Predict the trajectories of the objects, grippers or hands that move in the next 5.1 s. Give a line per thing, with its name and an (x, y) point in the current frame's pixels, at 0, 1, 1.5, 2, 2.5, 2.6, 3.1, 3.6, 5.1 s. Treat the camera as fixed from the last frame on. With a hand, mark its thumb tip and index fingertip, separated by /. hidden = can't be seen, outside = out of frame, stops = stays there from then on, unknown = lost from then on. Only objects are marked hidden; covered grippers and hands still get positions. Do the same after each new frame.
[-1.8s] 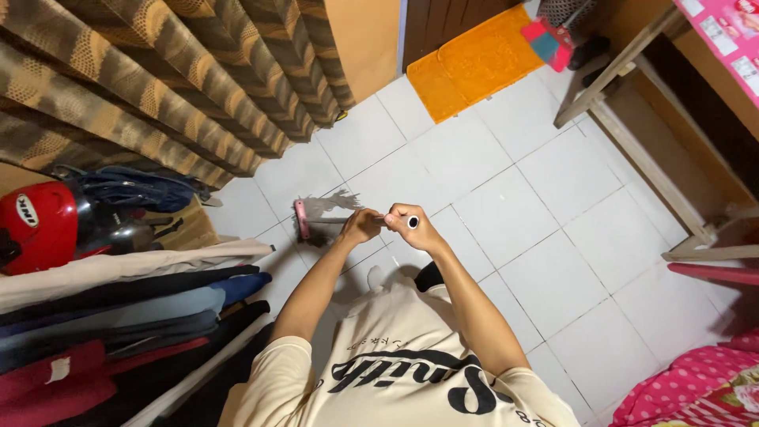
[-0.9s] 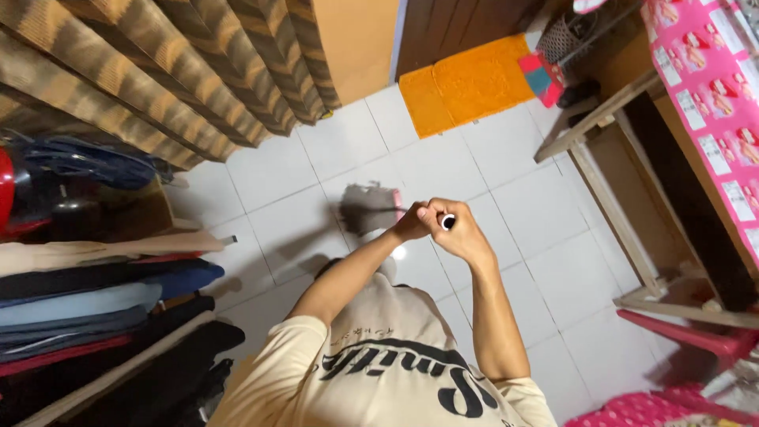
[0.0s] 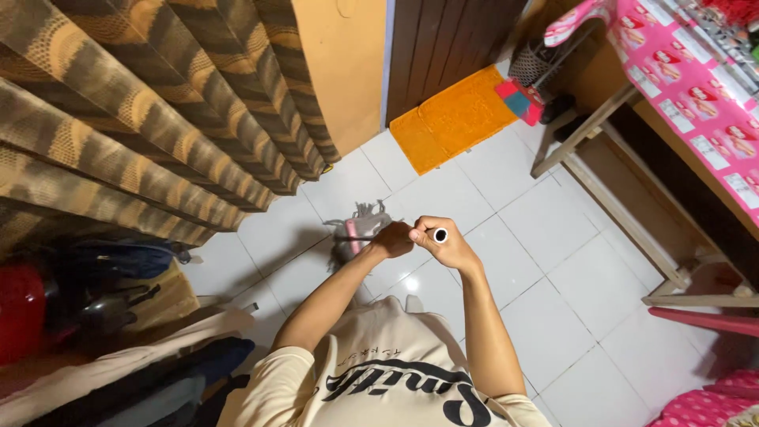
grey string mop with pink clamp: (355, 237) (316, 226) (406, 184) (399, 206) (319, 280) (306, 290) (297, 305) (395, 251) (385, 308)
left hand: (408, 240)/(407, 242) (384, 220)/(390, 221) (459, 200)/(451, 201) (458, 212)/(460, 212) (400, 256)/(402, 257) (390, 263)/(391, 264) (385, 268)/(387, 267) (462, 243)/(469, 237) (447, 279)/(451, 273)
right hand: (410, 232)/(421, 242) (375, 203)/(385, 217) (448, 183)/(458, 196) (465, 196)/(473, 208) (404, 247)/(412, 257) (396, 252)/(402, 263) (392, 258)/(402, 270) (485, 227)/(496, 241) (469, 276)/(476, 284)

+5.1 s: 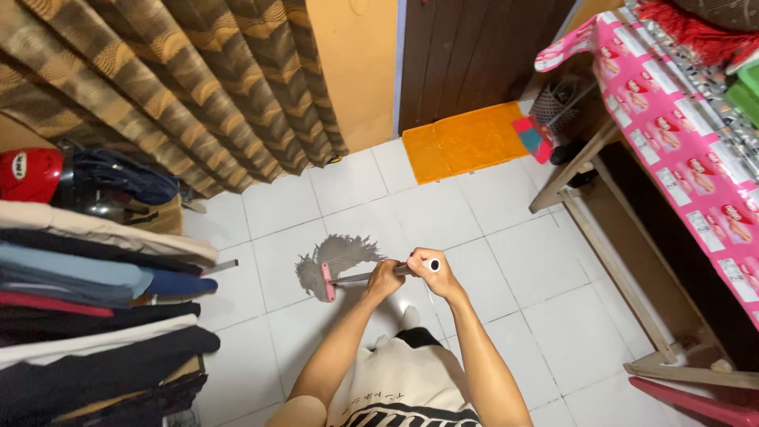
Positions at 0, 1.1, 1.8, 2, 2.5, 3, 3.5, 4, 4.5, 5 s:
grey string mop with pink clamp: (330, 281) (425, 244) (508, 214) (493, 219) (457, 235) (540, 177) (580, 138) (523, 175) (504, 213) (615, 201)
left hand: (400, 271)/(406, 268) (487, 240)/(482, 239) (554, 222)/(546, 220) (539, 227)/(529, 224) (504, 235)/(500, 226) (566, 186)/(559, 184) (611, 155)/(602, 154) (556, 171)/(548, 166) (545, 203)/(539, 200) (638, 202)/(625, 201)
right hand: (408, 259)/(416, 271) (515, 219)/(517, 231) (587, 202)/(588, 213) (572, 206)/(572, 218) (550, 205)/(553, 217) (612, 151)/(618, 161) (657, 115)/(661, 126) (602, 130)/(602, 142) (594, 170)/(597, 180) (691, 182)/(696, 190)

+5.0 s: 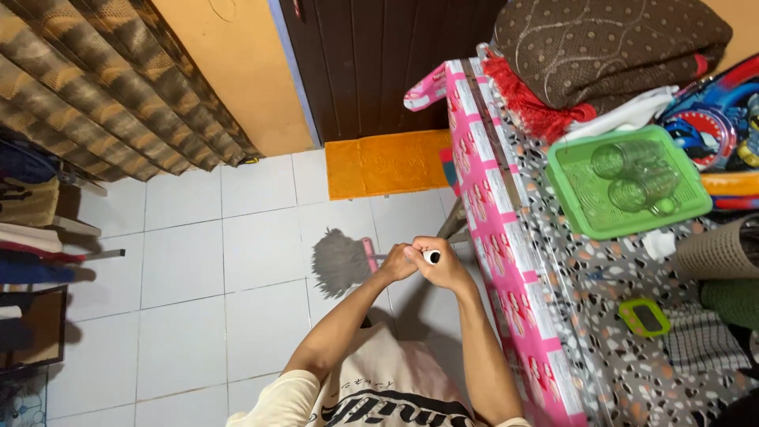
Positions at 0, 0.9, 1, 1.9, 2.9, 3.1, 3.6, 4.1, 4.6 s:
grey string mop with pink clamp: (369, 256) (248, 336) (234, 345) (336, 319) (240, 369) (275, 365) (401, 312) (384, 325) (240, 369)
left hand: (422, 259)/(419, 255) (330, 319)/(332, 309) (316, 326)/(318, 323) (395, 325)/(391, 317) (332, 334)/(336, 326) (356, 329)/(361, 321) (441, 293)/(437, 288) (445, 311)/(448, 301) (345, 338)/(348, 331)
right hand: (407, 250)/(418, 260) (327, 317)/(333, 325) (309, 328)/(319, 337) (357, 341)/(373, 351) (330, 338)/(343, 348) (358, 332)/(371, 341) (418, 309)/(431, 314) (451, 314)/(459, 323) (349, 336)/(357, 349)

